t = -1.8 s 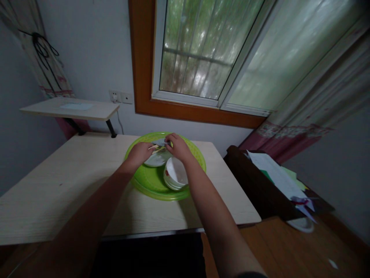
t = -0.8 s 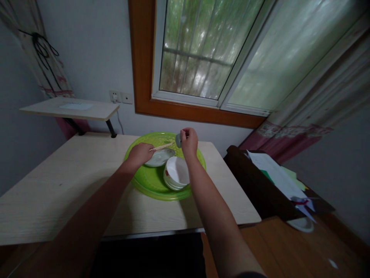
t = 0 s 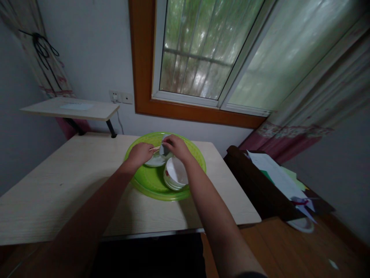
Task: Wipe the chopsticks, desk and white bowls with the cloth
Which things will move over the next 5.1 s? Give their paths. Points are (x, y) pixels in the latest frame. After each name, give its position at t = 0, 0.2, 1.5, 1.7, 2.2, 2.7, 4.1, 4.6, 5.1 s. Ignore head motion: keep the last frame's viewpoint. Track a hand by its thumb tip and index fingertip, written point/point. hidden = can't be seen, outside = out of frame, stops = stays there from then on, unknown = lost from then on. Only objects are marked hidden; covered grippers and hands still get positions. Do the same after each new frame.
pair of wooden chopsticks: (157, 148) (157, 148) (158, 145) (158, 144) (156, 139) (159, 143) (154, 138) (159, 141) (157, 141)
left hand: (155, 149)/(154, 152) (155, 150)/(154, 152) (154, 145)/(155, 149) (154, 144)/(155, 148) (143, 138)/(146, 141) (153, 143)/(154, 148) (139, 135)/(142, 138) (149, 140)/(151, 143) (146, 138)/(148, 141)
right hand: (164, 144)/(162, 143) (167, 147)/(166, 144) (164, 146)/(161, 144) (162, 145)/(160, 144) (174, 142)/(172, 140) (161, 146)/(159, 145) (172, 143)/(169, 141) (166, 145)/(163, 145) (168, 144)/(164, 143)

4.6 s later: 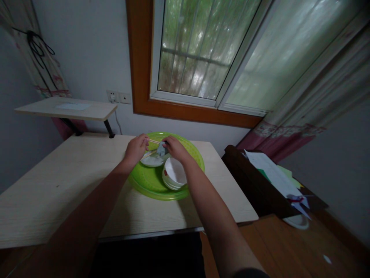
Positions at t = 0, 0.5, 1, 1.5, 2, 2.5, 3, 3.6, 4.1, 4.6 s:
pair of wooden chopsticks: (157, 141) (155, 141) (154, 134) (164, 135) (166, 134) (160, 138) (152, 138) (149, 140) (150, 140) (152, 142)
small grey-blue cloth: (161, 149) (164, 148) (173, 145) (164, 144) (162, 146) (158, 151) (154, 155) (160, 144) (158, 145) (161, 142)
left hand: (147, 140)/(149, 143) (144, 138)/(146, 141) (136, 135)/(137, 137) (150, 141)/(149, 144) (160, 157)/(157, 159) (150, 140)/(152, 138) (155, 141)/(151, 142) stops
right hand: (164, 145)/(161, 145) (167, 144)/(163, 143) (178, 142)/(176, 141) (165, 141)/(165, 139) (162, 142)/(164, 141) (159, 147)/(158, 145) (154, 152)/(151, 151) (162, 140)/(162, 136) (155, 147)/(157, 143) (161, 138)/(161, 142)

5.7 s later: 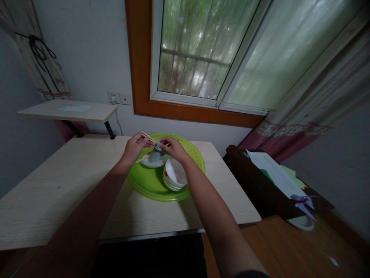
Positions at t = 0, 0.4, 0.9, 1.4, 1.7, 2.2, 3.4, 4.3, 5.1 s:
pair of wooden chopsticks: (152, 140) (154, 142) (150, 138) (157, 143) (159, 144) (159, 142) (156, 140) (159, 144) (159, 144)
small grey-blue cloth: (157, 152) (158, 151) (158, 151) (159, 150) (158, 151) (157, 151) (168, 147) (165, 148) (161, 149)
left hand: (152, 137)/(149, 139) (153, 139)/(149, 141) (145, 134)/(142, 137) (155, 143)/(153, 146) (154, 146)/(155, 146) (151, 142)/(151, 145) (144, 140)/(146, 143) (151, 146)/(151, 149) (152, 146)/(152, 150)
right hand: (158, 146)/(158, 143) (160, 145)/(158, 142) (161, 145)/(159, 142) (161, 146)/(157, 142) (161, 146)/(156, 143) (159, 146)/(156, 144) (172, 142)/(171, 140) (168, 143)/(167, 141) (165, 144)/(162, 142)

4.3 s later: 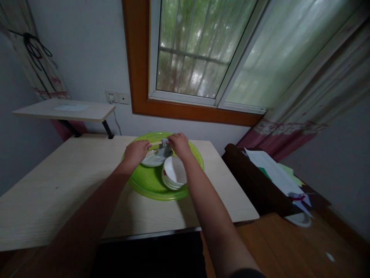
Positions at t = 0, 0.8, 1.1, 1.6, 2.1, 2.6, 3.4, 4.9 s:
right hand: (167, 142)/(166, 140) (164, 143)/(161, 142) (173, 140)/(170, 137) (159, 147)/(156, 146) (173, 141)/(171, 140) (160, 149)/(158, 147) (160, 148)/(157, 147) (172, 141)/(168, 139)

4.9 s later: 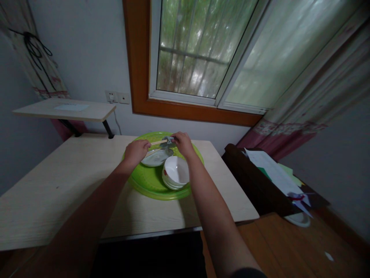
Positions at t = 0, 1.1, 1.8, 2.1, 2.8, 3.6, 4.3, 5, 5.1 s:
pair of wooden chopsticks: hidden (157, 144) (158, 143) (157, 146) (157, 145) (157, 142) (156, 136) (159, 140) (159, 140)
small grey-blue cloth: (168, 144) (164, 148) (168, 146) (160, 150) (161, 150) (159, 150) (159, 143) (159, 146) (159, 146)
right hand: (172, 141)/(169, 138) (166, 145)/(163, 143) (174, 141)/(171, 139) (163, 147)/(160, 146) (164, 146)/(162, 144) (161, 142)/(162, 137) (165, 138)/(168, 137) (164, 137)/(164, 138) (165, 134)/(165, 138)

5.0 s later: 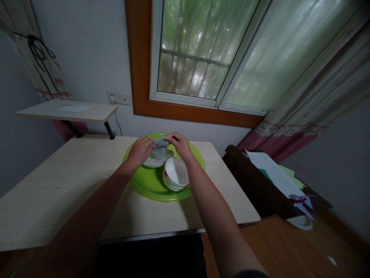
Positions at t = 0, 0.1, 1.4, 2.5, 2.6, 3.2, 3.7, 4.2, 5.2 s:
pair of wooden chopsticks: (160, 141) (160, 141) (160, 142) (164, 142) (162, 143) (174, 138) (163, 143) (171, 139) (162, 142)
right hand: (165, 138)/(165, 139) (166, 136)/(166, 139) (165, 136)/(167, 140) (171, 132)/(171, 135) (168, 135)/(168, 137) (193, 124)/(188, 130) (170, 133)/(170, 136) (183, 126)/(182, 130) (166, 136)/(167, 137)

